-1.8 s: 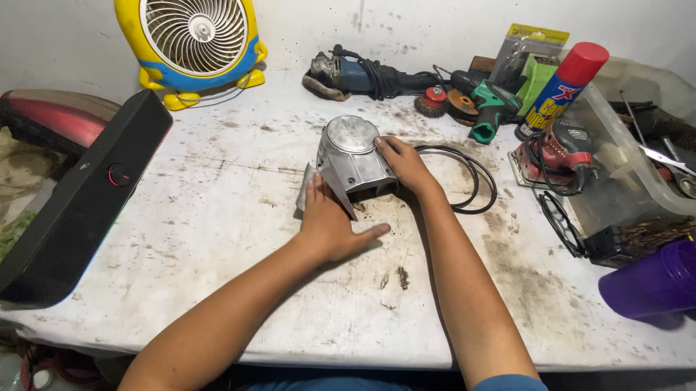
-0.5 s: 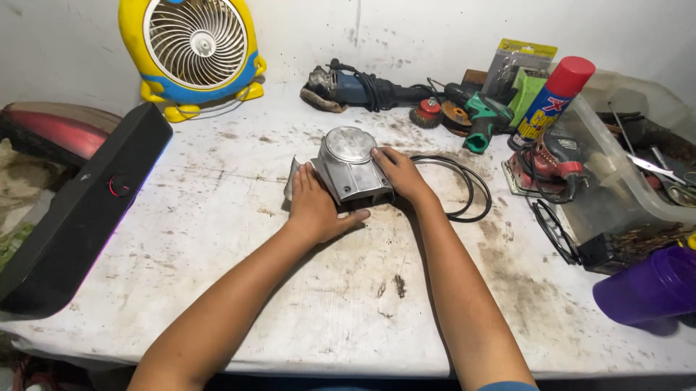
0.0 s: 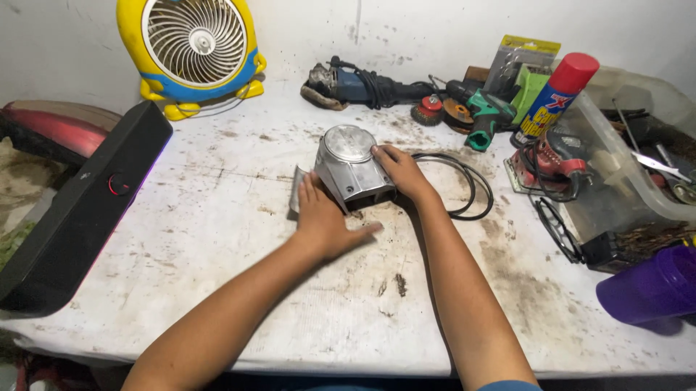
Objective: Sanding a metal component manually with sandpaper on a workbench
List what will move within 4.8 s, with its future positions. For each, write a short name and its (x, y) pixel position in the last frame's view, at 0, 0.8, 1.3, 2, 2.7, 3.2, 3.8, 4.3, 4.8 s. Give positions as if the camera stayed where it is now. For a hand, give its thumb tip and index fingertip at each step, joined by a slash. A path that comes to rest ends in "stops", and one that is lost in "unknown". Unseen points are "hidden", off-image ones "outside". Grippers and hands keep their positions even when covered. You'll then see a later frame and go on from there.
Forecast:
gray sandpaper sheet: (304, 190) (306, 189) (319, 197) (301, 177) (311, 193) (306, 176) (343, 190) (328, 176) (345, 190)
left hand: (390, 237)/(316, 183) (393, 226)/(326, 182) (402, 238)/(334, 184) (376, 210)/(319, 172) (399, 230)/(334, 186) (382, 204)/(334, 166) (411, 245)/(362, 182) (389, 219)/(341, 163) (408, 249)/(364, 181)

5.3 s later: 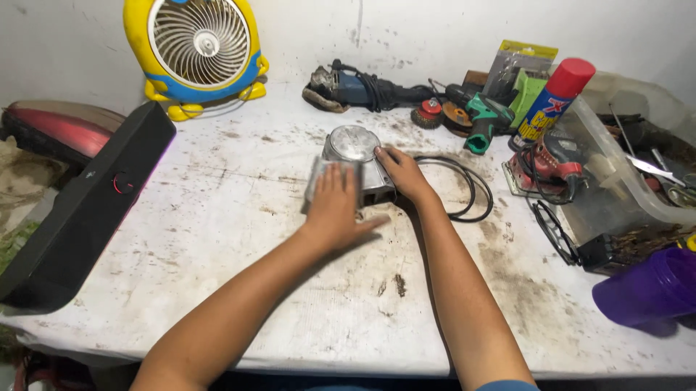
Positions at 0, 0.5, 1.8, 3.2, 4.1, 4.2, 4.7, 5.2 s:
left hand: (392, 233)/(350, 173) (382, 219)/(337, 165) (383, 221)/(340, 165) (394, 234)/(350, 175) (382, 212)/(343, 161) (396, 235)/(353, 174) (395, 230)/(354, 172) (390, 219)/(345, 164)

